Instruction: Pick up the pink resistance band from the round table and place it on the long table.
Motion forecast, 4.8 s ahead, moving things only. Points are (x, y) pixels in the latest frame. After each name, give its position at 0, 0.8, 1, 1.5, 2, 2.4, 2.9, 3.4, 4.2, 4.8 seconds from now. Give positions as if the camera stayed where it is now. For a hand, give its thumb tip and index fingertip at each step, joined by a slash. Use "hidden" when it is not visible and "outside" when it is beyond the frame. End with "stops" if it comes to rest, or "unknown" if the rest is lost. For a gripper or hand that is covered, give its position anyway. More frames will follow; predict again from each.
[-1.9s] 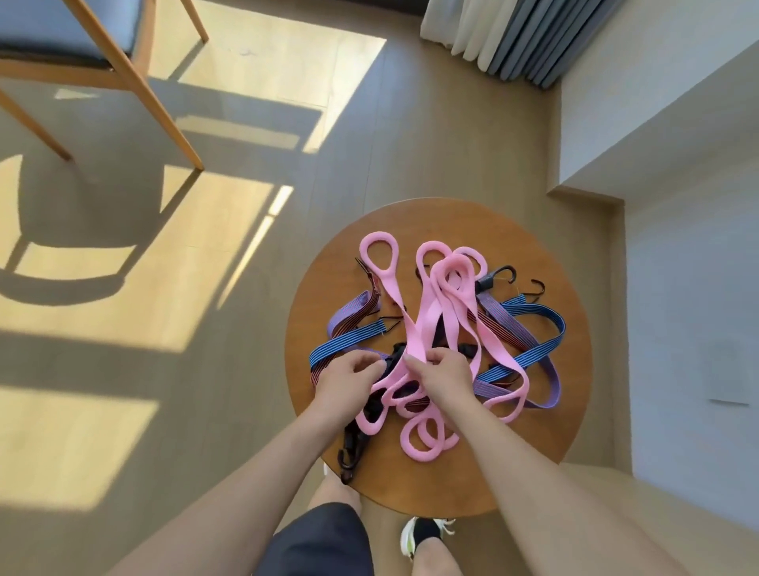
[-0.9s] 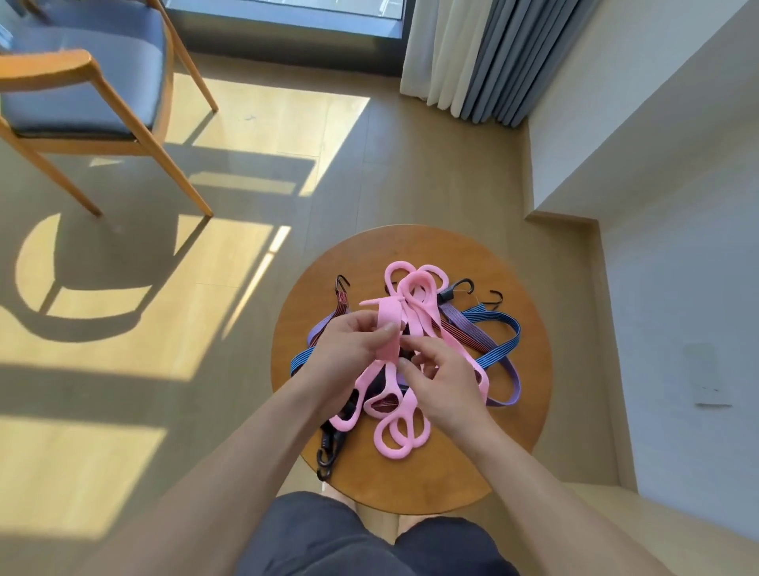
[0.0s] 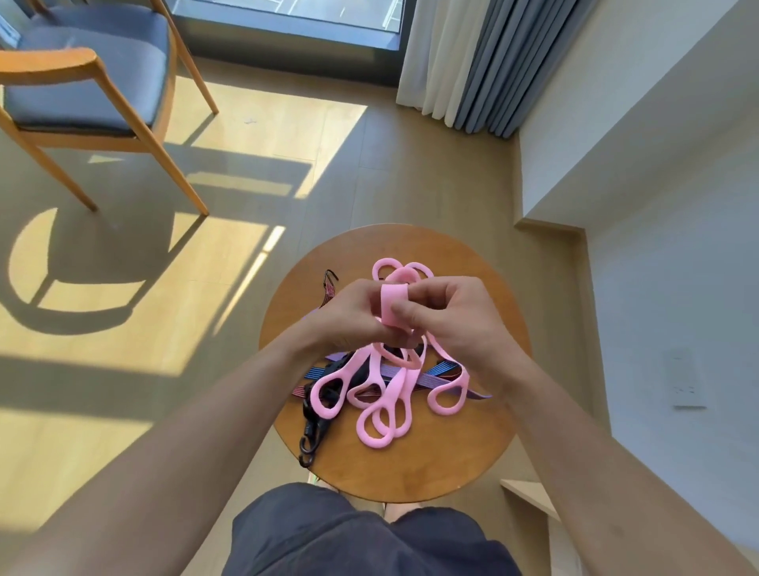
pink resistance band: (395, 309) (362, 343) (359, 350) (380, 330) (433, 280) (504, 251) (662, 395) outside outside outside
pink resistance band: (439, 347) (436, 338) (432, 336) (445, 328) (469, 283) (532, 236) (665, 316) outside outside outside
left hand: (411, 342)/(418, 319) (385, 332)/(377, 344) (378, 337)/(374, 349) (399, 318)/(395, 331) (452, 257)/(457, 258) (537, 189)/(524, 213) (694, 314)/(719, 289) outside outside outside
right hand: (396, 305)/(395, 300) (439, 357)/(448, 348) (428, 353)/(440, 343) (443, 332)/(446, 338) (482, 297)/(473, 271) (557, 227)/(548, 190) (727, 318)/outside outside outside outside

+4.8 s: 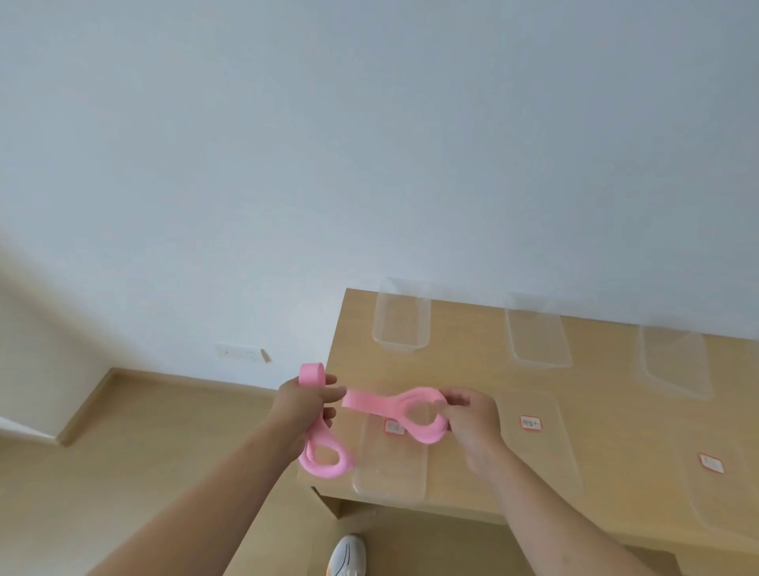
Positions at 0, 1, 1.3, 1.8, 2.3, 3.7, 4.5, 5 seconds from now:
pink resistance band: (318, 430) (363, 377) (379, 401) (390, 413) (393, 410) (320, 567) hidden hidden
pink resistance band: (389, 406) (391, 389) (391, 389) (391, 389) (391, 389) (391, 389) hidden hidden
left hand: (343, 392)/(337, 386) (374, 352)/(369, 352) (374, 357)/(370, 366) (382, 389)/(373, 392) (365, 406)/(359, 385) outside outside outside
right hand: (436, 410)/(434, 396) (403, 395)/(384, 401) (387, 436)/(389, 439) (420, 434)/(416, 433) (433, 448)/(427, 422) outside outside outside

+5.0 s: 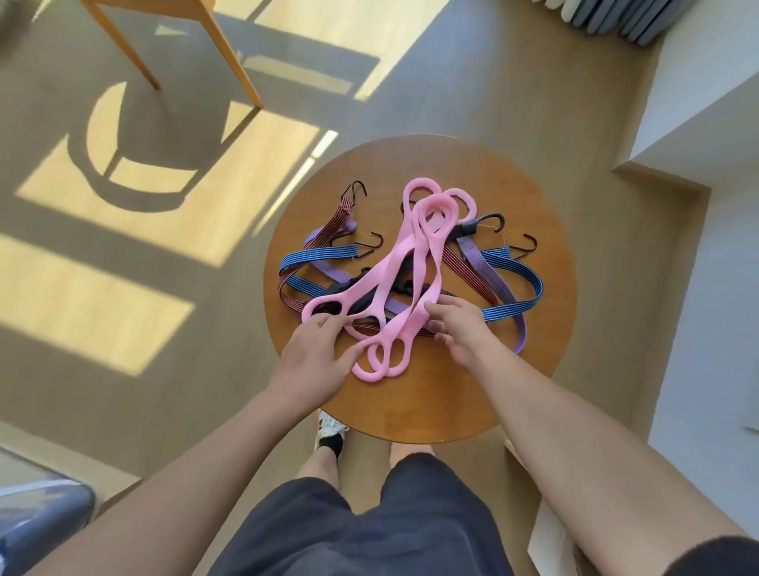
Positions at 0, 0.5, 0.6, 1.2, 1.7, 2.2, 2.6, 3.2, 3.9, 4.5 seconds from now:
pink resistance band: (434, 291) (427, 288) (428, 297) (407, 268) (312, 299) (287, 341) (279, 341) (366, 268) hidden outside
pink resistance band: (419, 279) (419, 279) (419, 279) (419, 279) (419, 279) (403, 301) (412, 279) (489, 280) outside outside
left hand: (358, 342)/(348, 317) (414, 339)/(414, 240) (430, 353)/(438, 231) (413, 299)/(432, 282) (325, 301)/(330, 300) (301, 330)/(301, 327) (315, 303)/(296, 315) (476, 222)/(502, 147) unknown
right hand: (423, 307)/(426, 300) (428, 306)/(428, 283) (433, 303)/(431, 277) (430, 277)/(432, 248) (419, 313)/(419, 312) (393, 300)/(401, 298) (408, 287)/(407, 276) (489, 290)/(498, 244) unknown

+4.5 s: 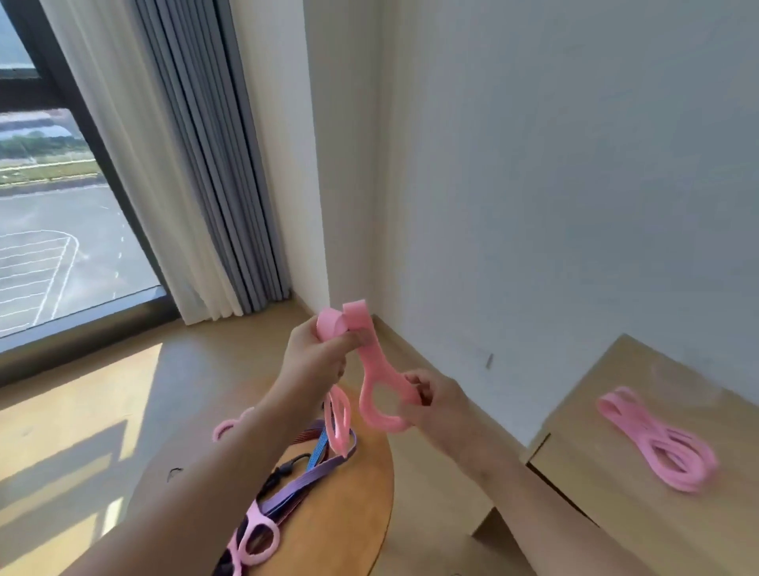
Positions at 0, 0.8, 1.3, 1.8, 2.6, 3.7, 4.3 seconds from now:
pink resistance band: (334, 386) (616, 429) (644, 397) (744, 409) outside outside hidden
pink resistance band: (374, 360) (628, 435) (639, 446) (619, 448) stops
left hand: (364, 337)/(352, 337) (608, 402)/(603, 397) (633, 394)/(614, 396) (749, 393)/(728, 408) outside (496, 451)/(472, 420) outside
right hand: (400, 413)/(391, 391) (696, 481)/(696, 460) (705, 477)/(700, 466) (714, 474)/(713, 484) outside (626, 470)/(620, 435) (380, 496)/(371, 454)

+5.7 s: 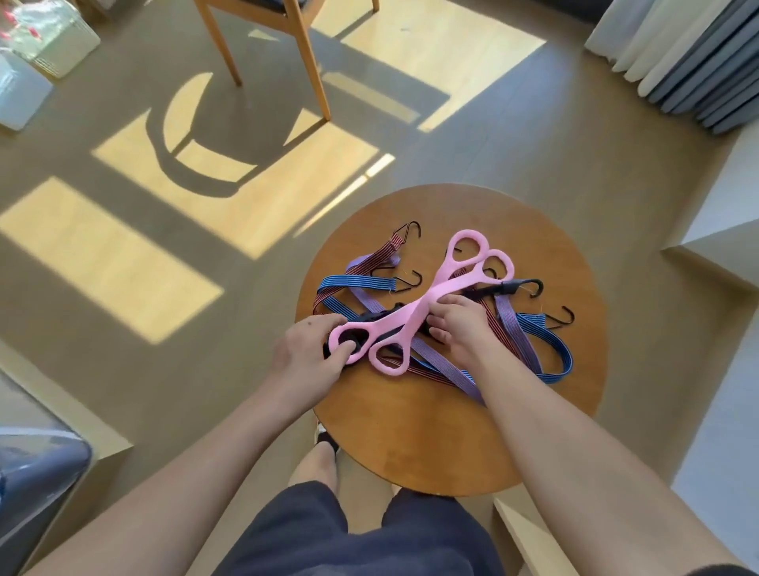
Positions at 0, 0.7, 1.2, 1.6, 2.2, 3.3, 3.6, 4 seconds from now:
pink resistance band: (427, 304) (420, 310) (322, 311) (295, 312) (301, 268) outside hidden hidden
pink resistance band: (410, 311) (410, 311) (410, 311) (414, 306) (407, 269) outside hidden outside
left hand: (349, 341)/(349, 322) (426, 330)/(428, 300) (333, 288)/(338, 284) (295, 290)/(298, 285) (320, 247)/(309, 247) outside unknown
right hand: (428, 308)/(430, 301) (429, 313)/(429, 301) (420, 320)/(414, 319) (401, 323)/(402, 326) (399, 276)/(400, 279) unknown

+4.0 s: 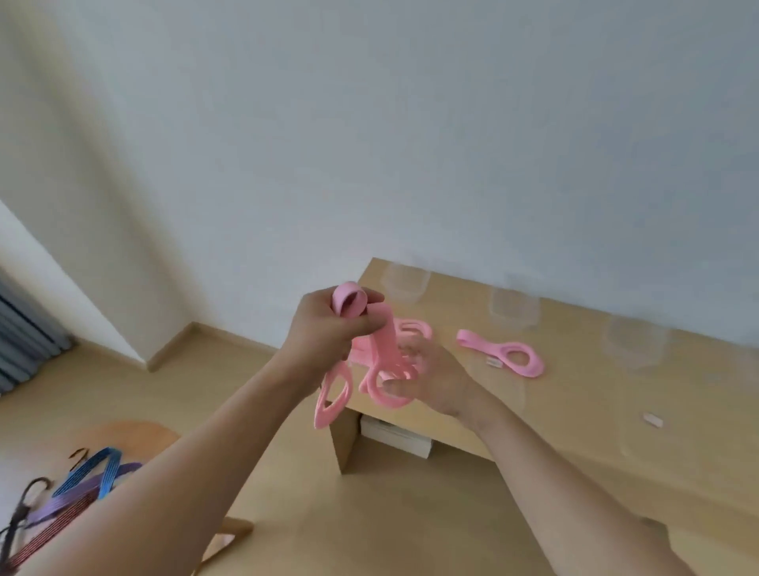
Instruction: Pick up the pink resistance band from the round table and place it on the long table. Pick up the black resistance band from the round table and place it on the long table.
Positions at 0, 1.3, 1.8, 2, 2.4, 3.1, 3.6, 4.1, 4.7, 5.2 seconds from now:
pink resistance band: (340, 350) (439, 343) (482, 338) (486, 343) (485, 375) (474, 375) (474, 375) hidden hidden hidden
pink resistance band: (384, 350) (494, 359) (495, 360) (495, 360) (495, 360) (495, 360) (495, 360) hidden hidden hidden
black resistance band with hooks: (14, 523) (14, 523) (14, 523) (14, 523) (14, 523) (14, 523) (14, 523) (14, 523) (14, 523) outside
left hand: (379, 321)/(378, 306) (467, 336)/(458, 331) (502, 314)/(491, 309) (493, 319)/(491, 307) (464, 362)/(464, 356) (412, 359)/(408, 350) (234, 453)/(211, 444) outside outside outside
right hand: (377, 386)/(383, 357) (545, 364)/(538, 350) (507, 343)/(505, 340) (504, 371)/(514, 365) (525, 386)/(522, 372) (466, 346)/(464, 328) (317, 386)/(308, 359) (136, 494)/(118, 463) (37, 524)/(24, 506) (21, 516)/(6, 511)

